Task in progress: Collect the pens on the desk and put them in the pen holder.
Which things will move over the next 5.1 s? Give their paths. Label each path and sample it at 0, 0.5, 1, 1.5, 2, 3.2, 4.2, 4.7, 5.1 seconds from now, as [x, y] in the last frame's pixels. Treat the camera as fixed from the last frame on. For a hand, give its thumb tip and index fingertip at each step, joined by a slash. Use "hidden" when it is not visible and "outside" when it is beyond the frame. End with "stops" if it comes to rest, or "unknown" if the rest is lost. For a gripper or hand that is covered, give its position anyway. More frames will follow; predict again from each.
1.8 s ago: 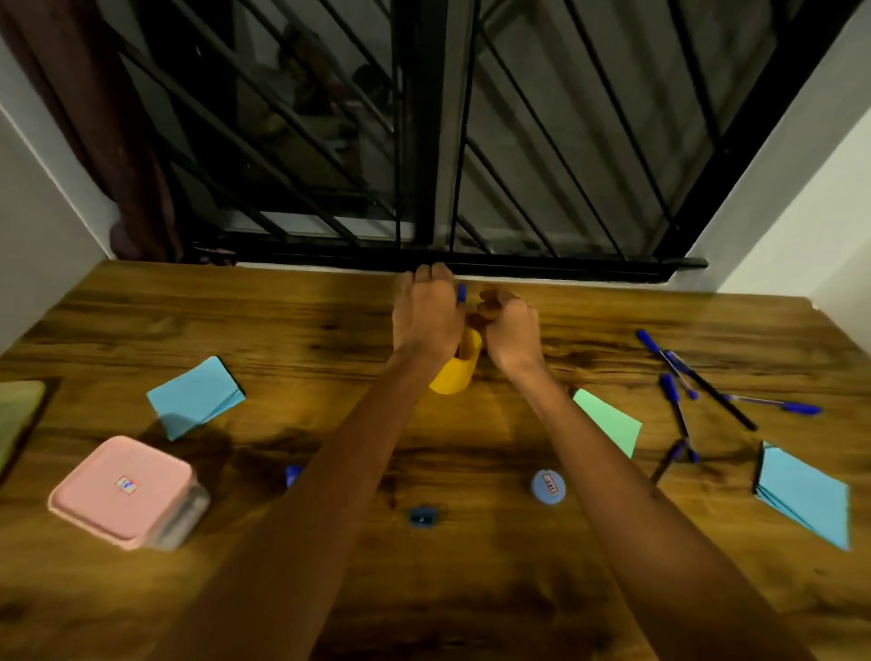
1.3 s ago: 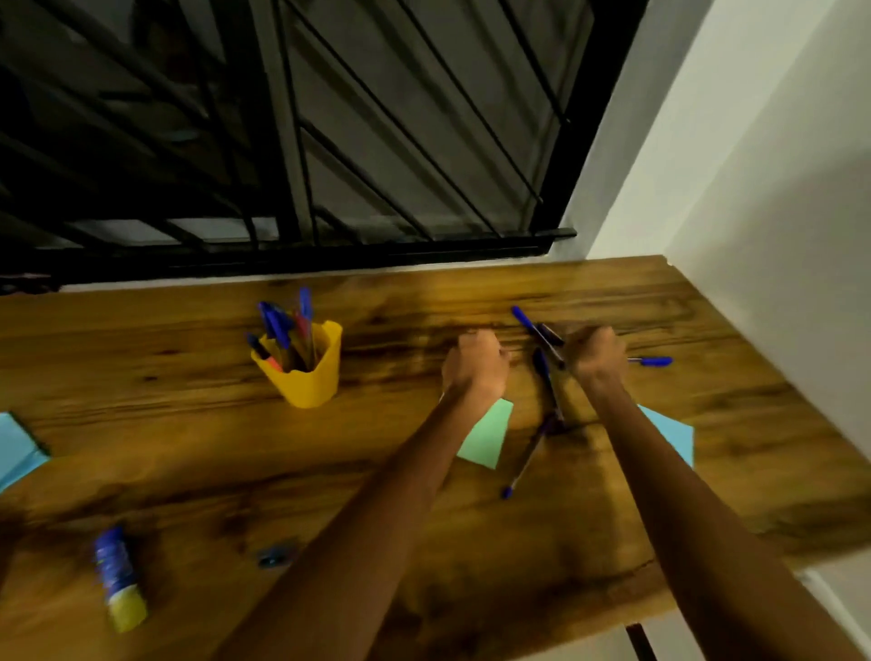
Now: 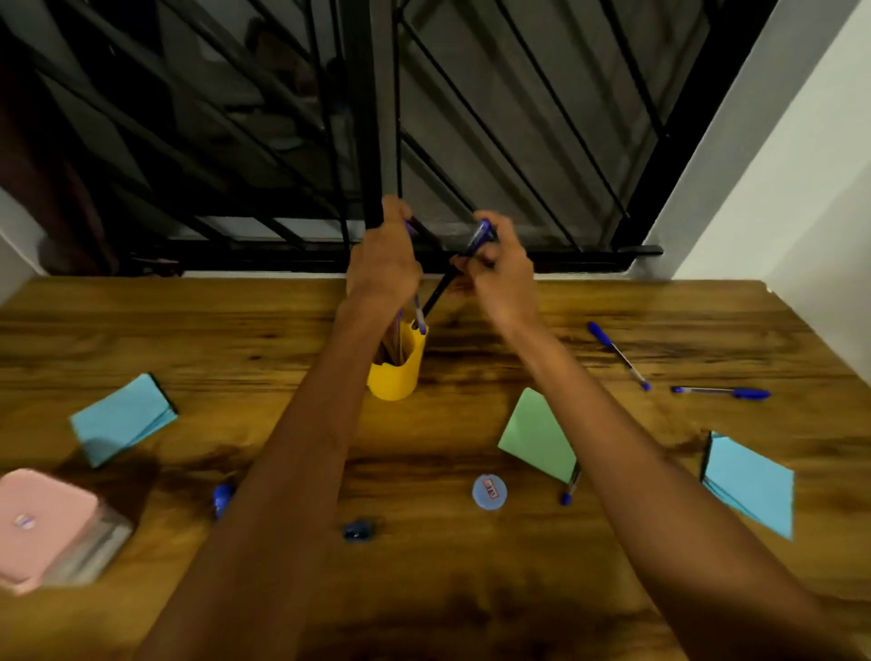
clear pen with blue cap: [618, 354] [618, 354] [603, 340] [600, 354] [594, 281] hidden hidden hidden hidden
clear pen with blue cap: [721, 391] [721, 391] [721, 391] [721, 391] [721, 391] [721, 391] [721, 391] [557, 275] [402, 314]
clear pen with blue cap: [572, 484] [572, 484] [575, 482] [561, 441] [541, 387] hidden hidden hidden hidden
left hand: [408, 266]/[404, 218] [414, 303]/[400, 280] [604, 436]/[582, 414] [603, 431]/[600, 415] [573, 334]/[561, 343] [466, 281]/[457, 263] [691, 411]/[693, 386] [518, 321]/[525, 300] [347, 339]/[325, 299]
right hand: [475, 262]/[480, 222] [442, 309]/[431, 296] [609, 370]/[608, 347] [602, 373]/[612, 359] [583, 312]/[588, 281] [520, 301]/[516, 302] [783, 371]/[773, 378] [551, 271]/[564, 267] [403, 296]/[397, 277]

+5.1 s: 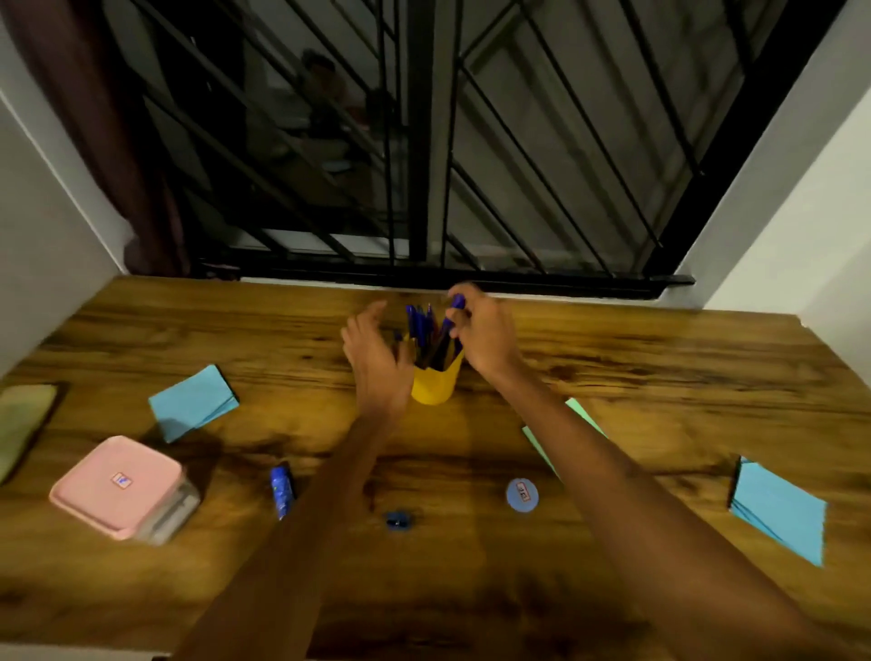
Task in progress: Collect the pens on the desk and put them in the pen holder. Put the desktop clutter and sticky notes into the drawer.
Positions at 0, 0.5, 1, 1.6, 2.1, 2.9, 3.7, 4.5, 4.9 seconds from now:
yellow pen holder: [434, 375] [432, 366] [608, 383] outside outside outside hidden hidden hidden
wooden desk drawer: hidden hidden hidden hidden hidden outside outside [203, 636] [200, 636]
left hand: [399, 343]/[383, 306] [462, 385]/[411, 345] [611, 400]/[570, 353] outside outside [758, 465]/[730, 398] [254, 526]/[247, 494] outside/[214, 629] [208, 659]/[213, 619]
right hand: [453, 308]/[447, 290] [477, 337]/[488, 303] [638, 412]/[631, 383] outside outside [828, 489]/[823, 474] [309, 513]/[323, 486] outside/[367, 628] outside/[367, 644]

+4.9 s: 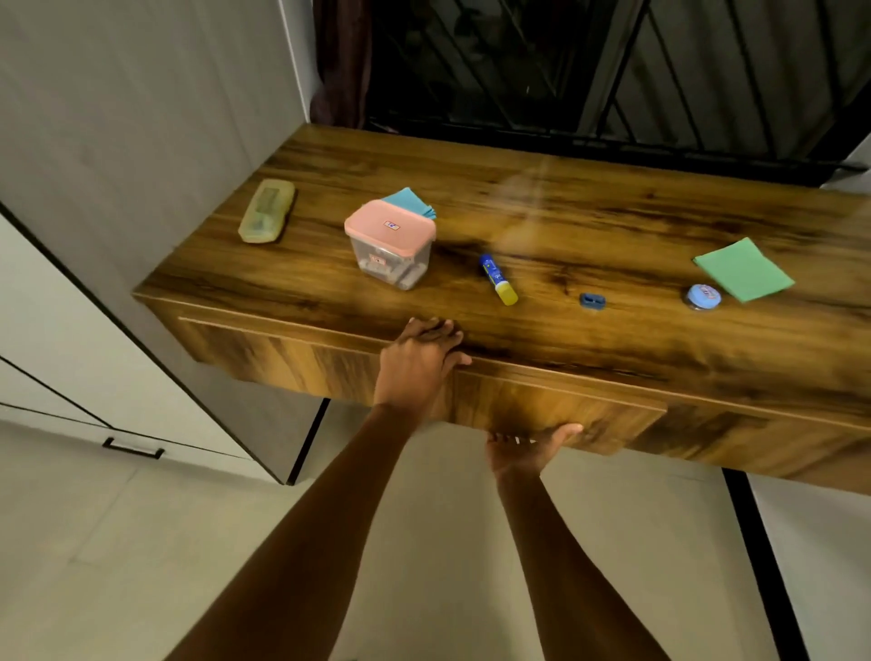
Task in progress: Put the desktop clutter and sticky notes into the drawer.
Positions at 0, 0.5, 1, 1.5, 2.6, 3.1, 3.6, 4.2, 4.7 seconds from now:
wooden desk drawer: [408, 384] [398, 431] [380, 484] [362, 556] [360, 498] stops
clear box with pink lid: [391, 241] [391, 241] [391, 241] [391, 241] [379, 236] [286, 306] [155, 505] [139, 527] [139, 527]
small blue sharpener: [592, 301] [592, 301] [592, 301] [592, 301] [592, 301] [592, 301] [592, 301] [592, 301] [523, 345]
left hand: [466, 353]/[457, 339] [453, 424]/[440, 337] [447, 492]/[416, 388] [449, 487]/[398, 389] [360, 249]/[337, 231] [240, 239]/[252, 263] [191, 470]/[198, 456] [257, 354]/[264, 345] [512, 252]/[469, 252]
right hand: [579, 423]/[535, 416] [583, 510]/[646, 539] [465, 557]/[468, 537] outside [388, 263]/[418, 203] [304, 343]/[338, 271] [188, 535]/[212, 440] [381, 315]/[387, 303] [588, 307]/[578, 297]

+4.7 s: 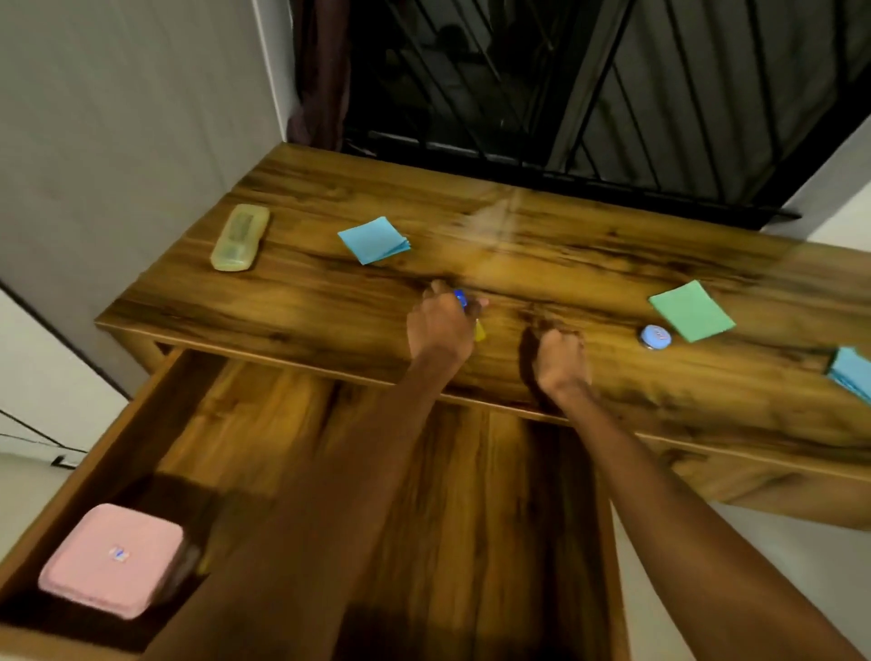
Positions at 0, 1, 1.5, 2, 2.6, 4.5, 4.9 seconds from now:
blue and yellow glue stick: [468, 313] [267, 483] [256, 543] [243, 611] stops
small blue sharpener: [487, 384] [310, 498] [292, 588] [290, 627] stops
small round blue container: [656, 337] [656, 337] [656, 337] [656, 337] [667, 343] hidden [223, 582]
pale yellow plastic case: [241, 237] [241, 237] [241, 237] [241, 237] [241, 237] [241, 237] [231, 259]
left hand: [482, 296]/[442, 291] [214, 521]/[250, 491] unknown
right hand: [553, 347]/[544, 335] [320, 492]/[312, 504] [304, 587]/[299, 579] [458, 437]/[444, 439] [672, 372]/[687, 323] [203, 276]/[208, 241] [241, 291]/[247, 244]

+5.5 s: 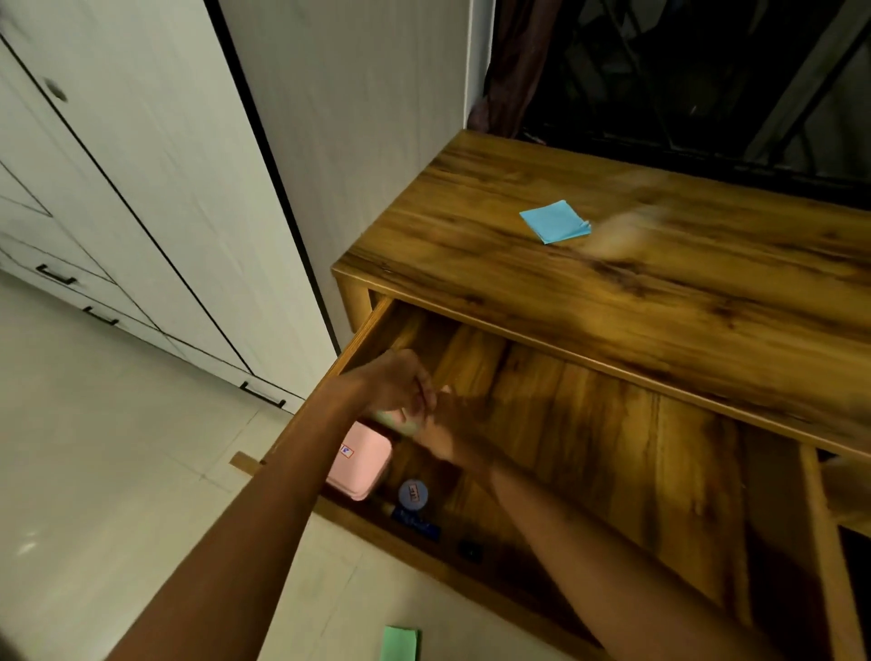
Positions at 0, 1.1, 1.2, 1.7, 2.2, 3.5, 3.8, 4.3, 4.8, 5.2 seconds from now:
blue sticky note pad: [555, 222] [560, 222] [559, 233] [659, 236] [819, 265] hidden hidden hidden hidden hidden
left hand: [417, 409]/[433, 406] [566, 232]/[547, 198] [572, 240]/[543, 207] [664, 225]/[638, 219] [816, 251]/[784, 249] outside outside outside outside outside
right hand: [414, 426]/[420, 406] [614, 309]/[604, 272] [613, 311]/[603, 268] [743, 292]/[761, 263] outside outside outside outside outside outside

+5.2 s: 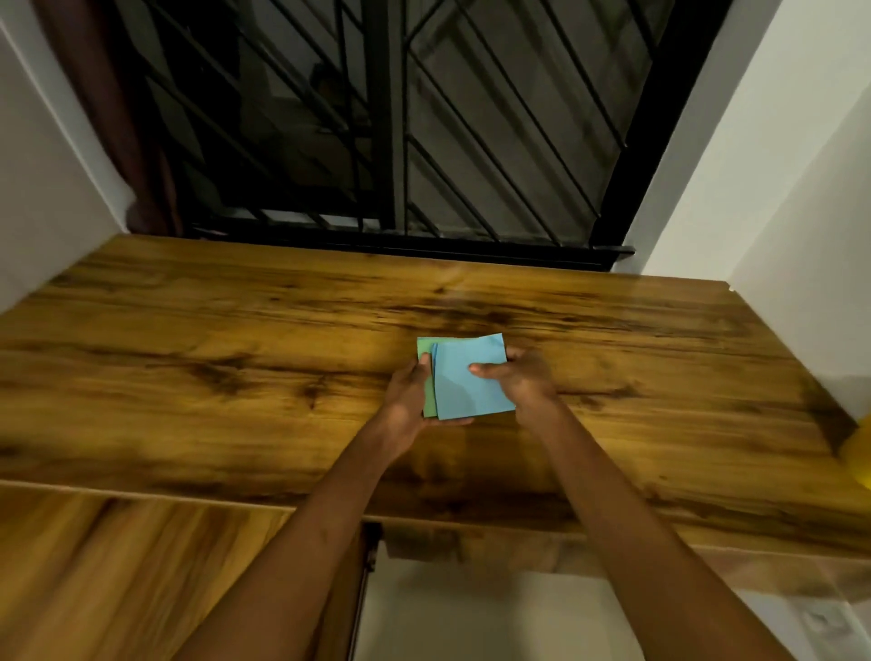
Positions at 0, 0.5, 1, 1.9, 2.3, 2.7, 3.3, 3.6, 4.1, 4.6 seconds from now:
wooden desk drawer: [136, 572] [136, 572] [136, 572] [136, 572] [136, 572] [136, 572] [117, 638] [129, 594] [191, 514] [190, 506]
blue sticky note pad: [471, 376] [279, 424] [20, 558] outside outside outside outside outside hidden hidden
left hand: [430, 357]/[440, 359] [267, 431]/[275, 409] outside outside outside outside outside/[8, 580] outside/[16, 566] [119, 518]/[140, 449] [113, 541]/[135, 491]
right hand: [465, 365]/[479, 358] [268, 412]/[325, 382] [27, 555]/[55, 538] outside outside/[64, 639] outside outside/[53, 645] outside/[102, 544] [175, 531]/[194, 454] [197, 505]/[230, 482]

